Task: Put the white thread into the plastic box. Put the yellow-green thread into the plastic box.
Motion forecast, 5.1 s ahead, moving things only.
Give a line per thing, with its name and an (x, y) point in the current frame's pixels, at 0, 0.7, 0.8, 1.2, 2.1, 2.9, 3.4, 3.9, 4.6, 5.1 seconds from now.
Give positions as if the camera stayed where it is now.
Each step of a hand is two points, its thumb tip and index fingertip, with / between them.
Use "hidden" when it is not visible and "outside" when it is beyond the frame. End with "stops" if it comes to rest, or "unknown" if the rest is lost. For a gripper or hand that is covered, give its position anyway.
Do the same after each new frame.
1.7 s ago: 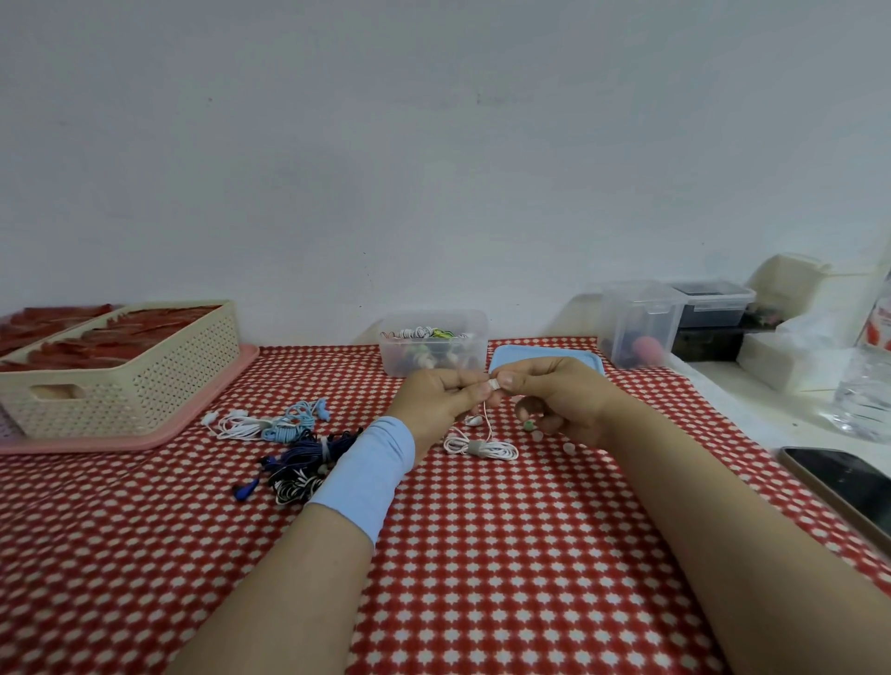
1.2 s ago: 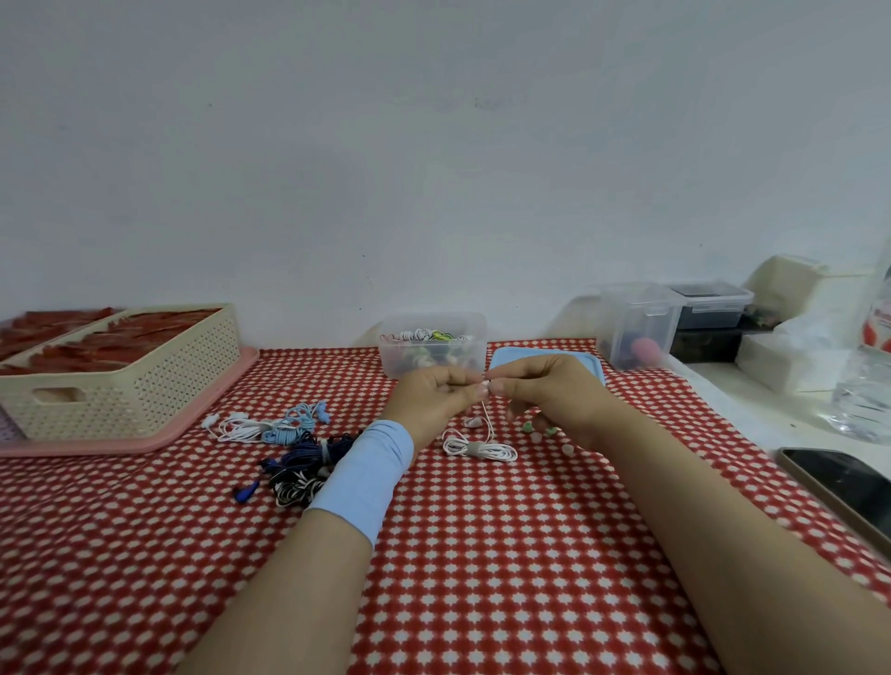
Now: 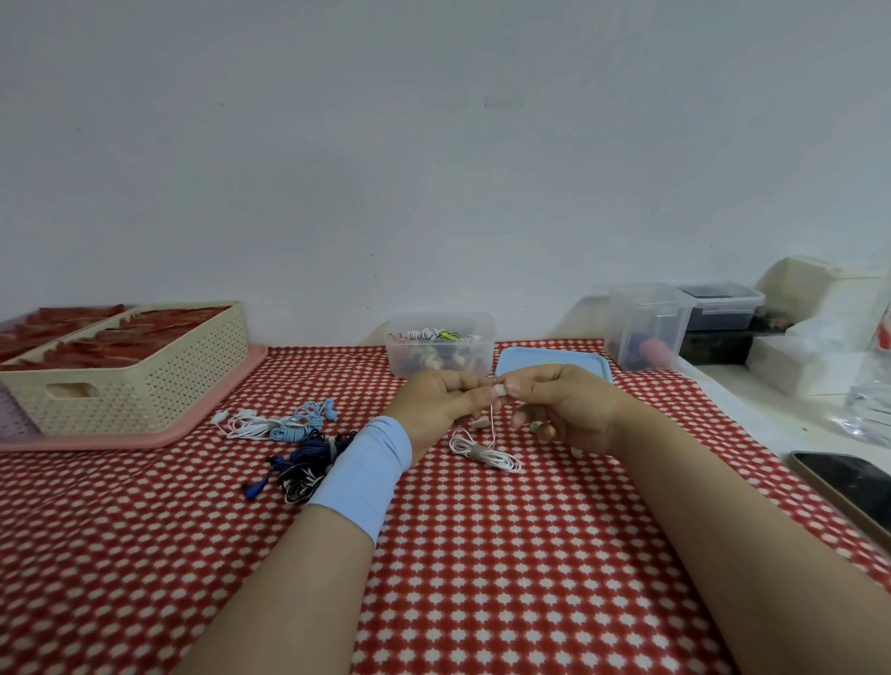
white earphones: (484, 450) (482, 451) (481, 450) (484, 446) (469, 428) (448, 304) (451, 328) (422, 328) hidden hidden
left hand: (497, 392)/(501, 390) (493, 396)/(499, 394) (490, 387)/(496, 386) (487, 383)/(483, 377) (458, 405)/(457, 401) (441, 319)/(438, 307) (440, 329)/(439, 343) (406, 324)/(410, 316) (379, 401)/(374, 398) (580, 462)/(546, 386)
right hand: (504, 389)/(491, 394) (501, 391)/(489, 396) (498, 381)/(485, 385) (505, 361)/(496, 371) (467, 434)/(471, 423) (450, 306)/(451, 304) (460, 319)/(459, 324) (430, 306)/(413, 312) (396, 414)/(386, 393) (583, 417)/(568, 394)

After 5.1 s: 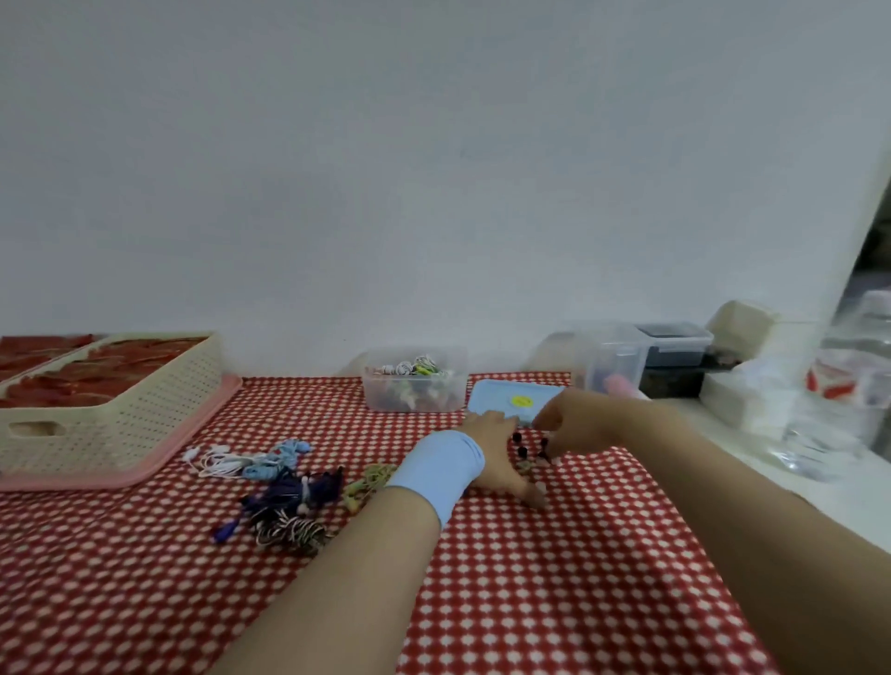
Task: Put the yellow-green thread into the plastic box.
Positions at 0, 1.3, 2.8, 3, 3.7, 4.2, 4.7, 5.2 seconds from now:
yellow-green earphones: (368, 486) hidden (369, 458) (389, 435) (432, 468) (432, 460) (428, 463) (425, 474)
green ear tip: hidden hidden hidden hidden hidden hidden (466, 389) (436, 411)
pile of loose ear tips: (529, 457) (473, 449) hidden (464, 452) stops
left hand: (546, 498)/(516, 422) (449, 425)/(446, 435) (366, 435)/(365, 449) (383, 457)/(383, 422) (413, 474)/(423, 467) (407, 436)/(423, 435) (406, 400)/(426, 408) (412, 409)/(428, 414)
right hand: (550, 452)/(537, 429) (463, 435)/(451, 420) (378, 459)/(371, 443) (397, 440)/(391, 424) (469, 465)/(468, 461) (457, 418)/(457, 425) (472, 397)/(468, 395) (438, 416)/(434, 416)

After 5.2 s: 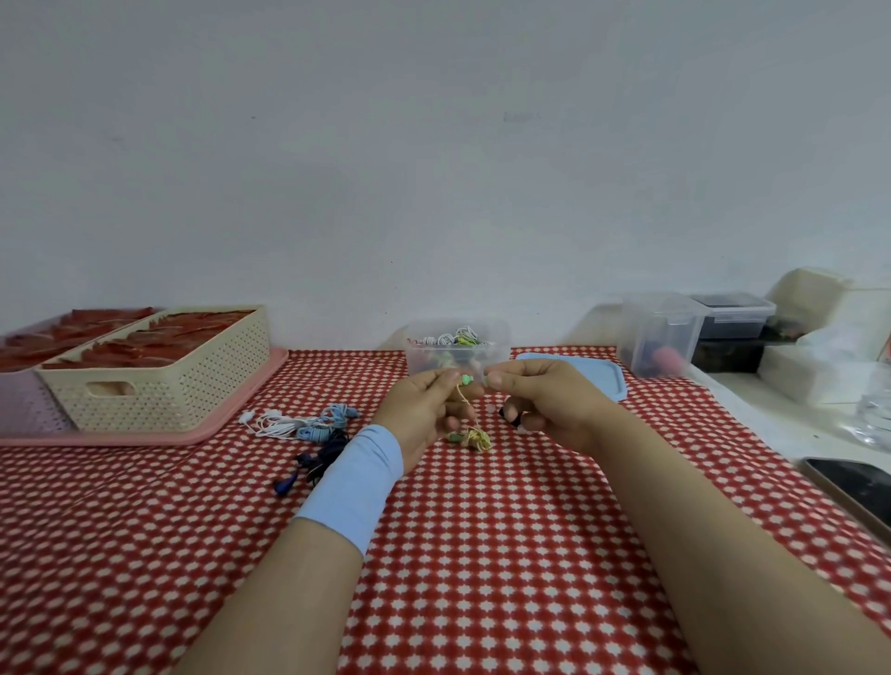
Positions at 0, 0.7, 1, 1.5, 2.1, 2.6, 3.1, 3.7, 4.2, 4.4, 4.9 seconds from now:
yellow-green earphones: (475, 436) (473, 443) (474, 447) (481, 456) (479, 454) (477, 454) (477, 457) (472, 455) (468, 460) stops
green ear tip: (483, 376) (479, 382) (480, 383) (480, 391) (480, 384) (478, 387) (481, 393) (481, 383) (477, 392) stops
left hand: (459, 373)/(475, 378) (469, 383)/(482, 388) (470, 384)/(482, 388) (472, 391)/(486, 389) (472, 384)/(481, 394) (472, 387)/(479, 391) (473, 395)/(485, 395) (470, 388)/(474, 384) (471, 401)/(470, 390) stops
right hand: (486, 380)/(481, 381) (484, 385)/(465, 383) (481, 384)/(462, 386) (481, 391)/(474, 391) (481, 389)/(477, 377) (479, 390)/(473, 377) (482, 390)/(473, 397) (488, 376)/(475, 371) (480, 390)/(475, 386) (481, 394)/(474, 390) (488, 393)/(478, 399)

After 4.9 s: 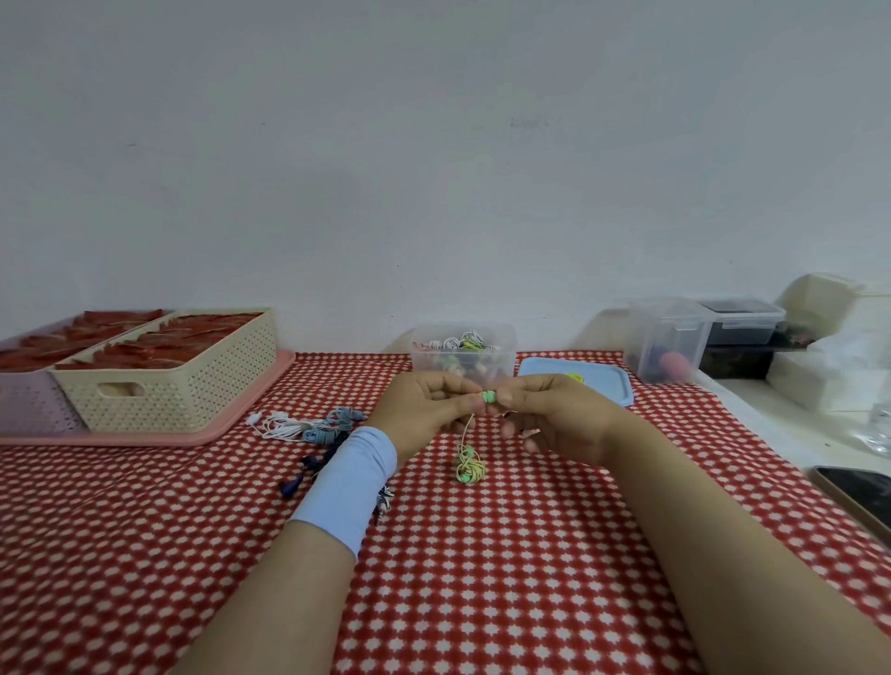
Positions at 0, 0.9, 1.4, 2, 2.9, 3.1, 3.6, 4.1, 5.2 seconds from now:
yellow-green earphones: (471, 463) (466, 462) (458, 460) (455, 460) (459, 460) (459, 466) (469, 442) (464, 435) (473, 435)
green ear tip: (489, 397) (470, 390) (452, 392) (459, 409) hidden hidden hidden hidden hidden
left hand: (480, 404)/(481, 394) (465, 401)/(463, 390) (461, 407)/(458, 389) (468, 425)/(465, 404) (456, 419)/(444, 437) (468, 441)/(459, 439) (471, 385)/(484, 390) (470, 379)/(480, 372) (475, 382)/(482, 383)
right hand: (493, 397)/(483, 403) (499, 404)/(492, 405) (476, 433)/(468, 416) (507, 412)/(503, 411) (503, 416)/(521, 421) (513, 414)/(520, 419) (493, 383)/(489, 390) (488, 376)/(474, 378) (488, 377)/(476, 375)

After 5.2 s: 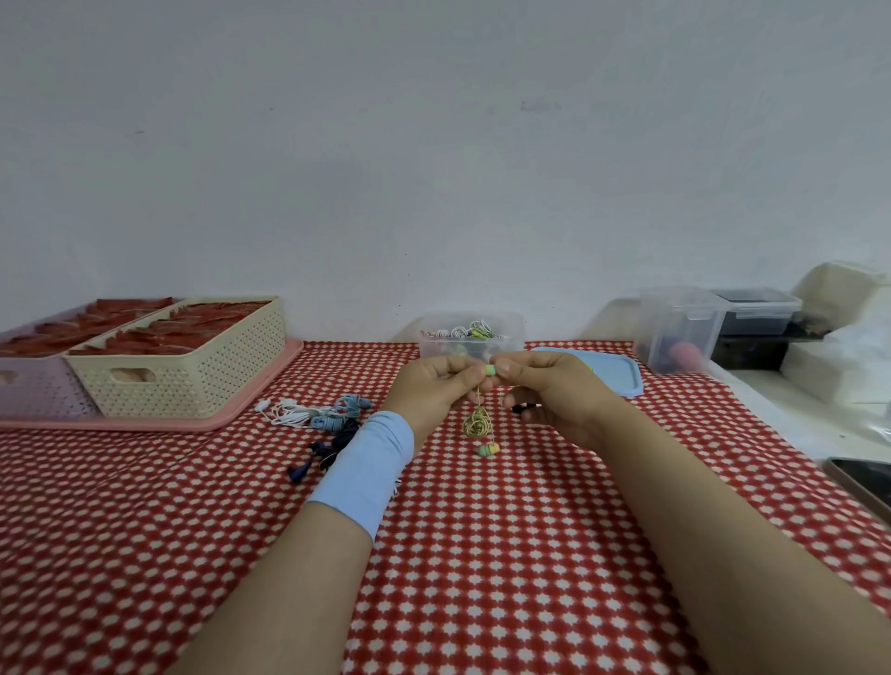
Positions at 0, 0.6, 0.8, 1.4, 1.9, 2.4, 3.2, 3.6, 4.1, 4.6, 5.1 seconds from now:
yellow-green earphones: (480, 423) (477, 430) (476, 430) (481, 433) (485, 421) (486, 428) (483, 449) (486, 442) (484, 439) (476, 410) (495, 301)
green ear tip: (490, 370) (491, 379) (483, 377) (493, 379) (497, 365) (493, 368) (496, 391) (494, 383) hidden hidden hidden
left hand: (482, 370)/(490, 371) (481, 379)/(483, 375) (475, 375)/(482, 375) (485, 380)/(498, 383) (487, 371)/(496, 370) (485, 372)/(491, 373) (490, 390)/(498, 397) (486, 383)/(498, 386) (492, 405)/(483, 393) (474, 414)/(477, 403) (486, 299)/(489, 298)
right hand: (496, 364)/(484, 363) (489, 386)/(484, 377) (489, 373)/(484, 374) (497, 377)/(482, 383) (503, 359)/(488, 364) (496, 372)/(488, 363) (496, 393)/(481, 389) (493, 384)/(478, 381) (495, 395)/(497, 394) (480, 415)/(474, 404) (496, 306)/(496, 303)

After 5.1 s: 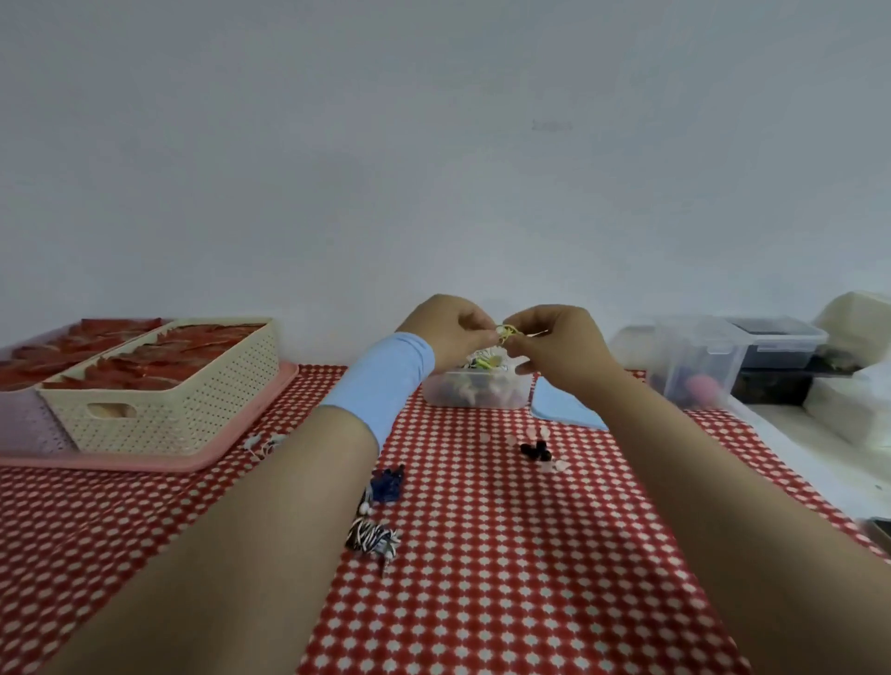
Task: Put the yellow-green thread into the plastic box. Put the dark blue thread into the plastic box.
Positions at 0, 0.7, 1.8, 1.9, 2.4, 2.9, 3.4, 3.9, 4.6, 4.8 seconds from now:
yellow-green earphones: (504, 335) (499, 359) stops
dark blue earphones: (386, 486) (386, 486) (390, 439) (394, 429) (388, 379) (487, 438) (456, 466) (462, 473) stops
left hand: (495, 333)/(497, 331) (488, 355)/(487, 349) (377, 445)/(381, 437) (376, 429)/(382, 423) (380, 391)/(387, 379) (495, 429)/(491, 446) (463, 424)/(470, 403) (485, 466)/(490, 461) (481, 425)/(491, 420) (478, 422)/(489, 425)
right hand: (505, 340)/(505, 336) (508, 347)/(506, 343) (395, 428)/(382, 435) (399, 411)/(392, 422) (400, 384)/(395, 364) (501, 397)/(498, 406) (526, 437)/(520, 442) (520, 449)/(516, 449) (501, 428)/(489, 417) (503, 430)/(487, 419)

